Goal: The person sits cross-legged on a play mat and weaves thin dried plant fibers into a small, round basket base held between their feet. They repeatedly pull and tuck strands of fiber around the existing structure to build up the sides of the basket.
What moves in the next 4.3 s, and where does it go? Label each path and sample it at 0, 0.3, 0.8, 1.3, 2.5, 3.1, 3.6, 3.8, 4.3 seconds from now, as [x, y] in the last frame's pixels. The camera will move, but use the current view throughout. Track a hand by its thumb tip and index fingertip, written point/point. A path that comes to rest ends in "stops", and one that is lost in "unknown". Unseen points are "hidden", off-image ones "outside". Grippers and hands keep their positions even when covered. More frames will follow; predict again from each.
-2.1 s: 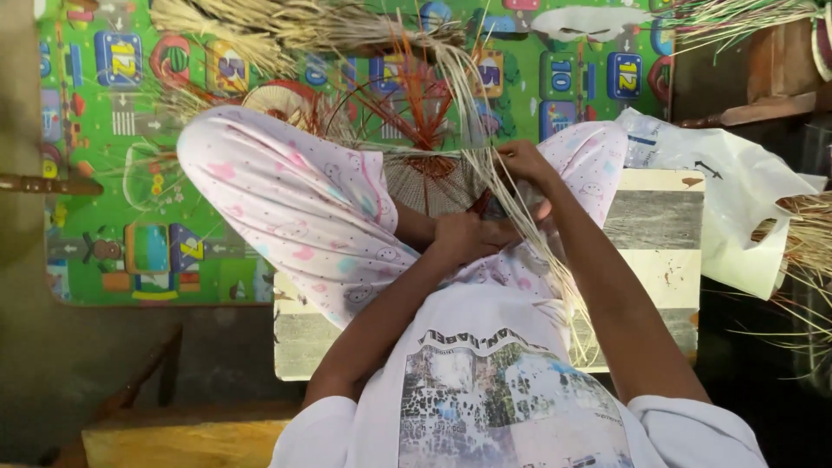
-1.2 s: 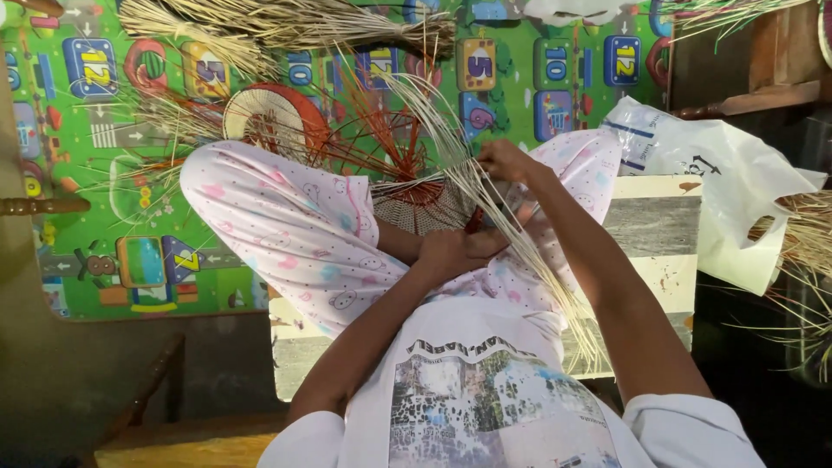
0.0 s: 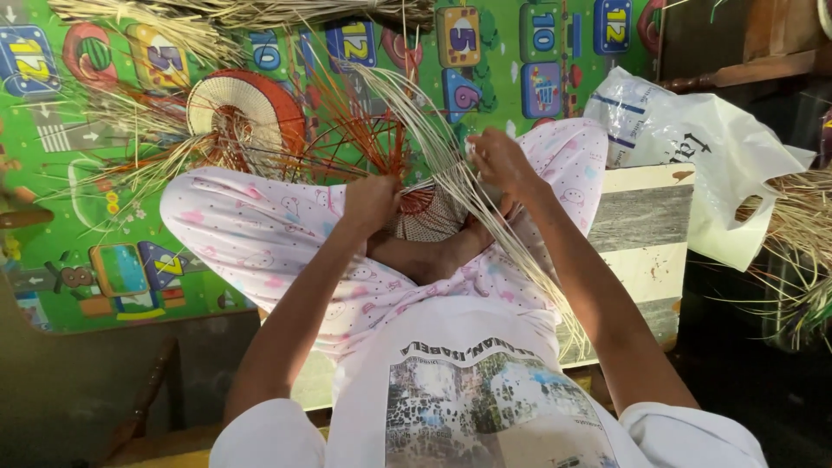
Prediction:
partly woven basket with red spokes: [424, 211] [406, 223] [417, 223] [424, 221] [421, 200] stops
left hand: [398, 194]/[391, 195] [377, 202]/[369, 205] [358, 202]/[349, 201] [260, 165]/[255, 158] [441, 141]/[441, 140] [456, 144]/[452, 147] [443, 133]/[436, 142] [453, 145]/[449, 135] [454, 157]/[453, 154]
right hand: [471, 160]/[467, 156] [404, 226]/[386, 203] [396, 229]/[394, 222] [398, 227]/[399, 222] [457, 167]/[458, 174] [462, 152]/[458, 155] [453, 138]/[455, 155] [503, 129]/[501, 130] [453, 137]/[458, 156]

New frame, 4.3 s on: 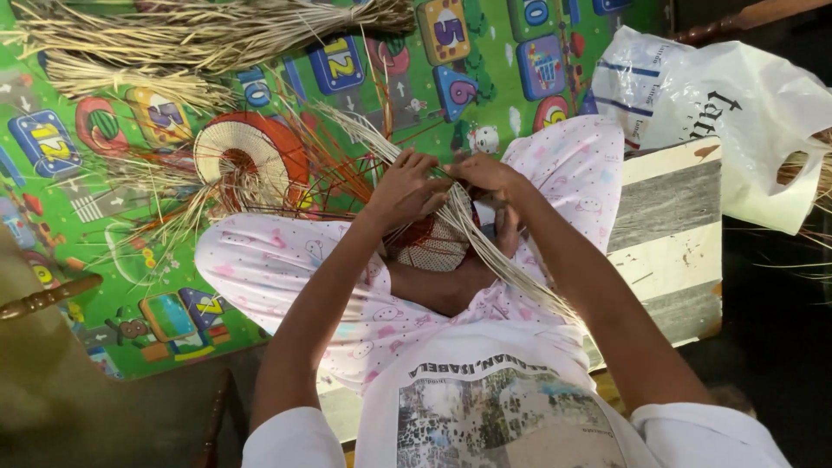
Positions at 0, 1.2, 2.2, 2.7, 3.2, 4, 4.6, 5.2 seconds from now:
partly woven basket with red spokes: [429, 241] [430, 229] [428, 236] [429, 239] [428, 241] [415, 263] [417, 249] [421, 240]
left hand: [448, 193]/[447, 186] [456, 166]/[441, 169] [444, 179]/[429, 172] [452, 153]/[442, 182] [392, 230]/[388, 237] [297, 244]/[291, 239] [312, 378]/[303, 389] [411, 201]/[412, 198]
right hand: [446, 167]/[454, 183] [462, 108]/[449, 124] [453, 126]/[446, 131] [458, 98]/[443, 104] [452, 180]/[452, 181] [401, 265]/[400, 261] [404, 256]/[389, 241] [445, 193]/[438, 182]

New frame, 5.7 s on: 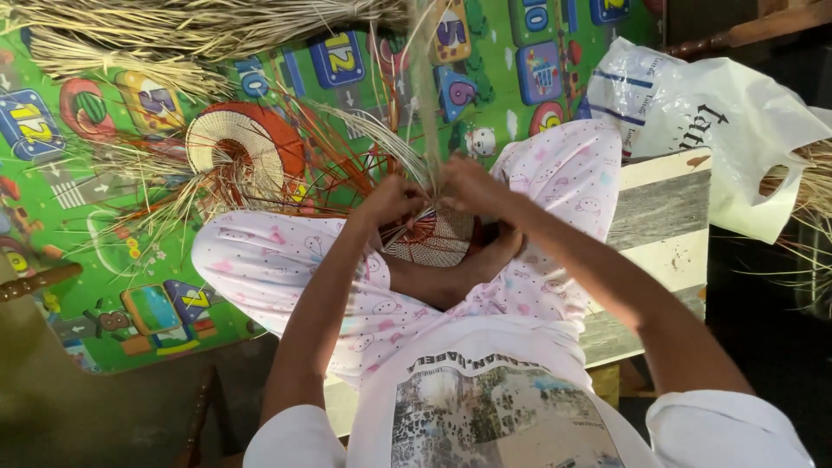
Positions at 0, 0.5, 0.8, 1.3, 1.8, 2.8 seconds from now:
long bunch of pale fibers: [426, 169] [418, 160] [419, 160] [417, 162] [410, 157] [403, 140]
right hand: [429, 203]/[437, 189] [431, 199]/[439, 191] [440, 205]/[454, 198] [427, 199]/[445, 192] [430, 191]/[441, 184] [422, 173]/[432, 169]

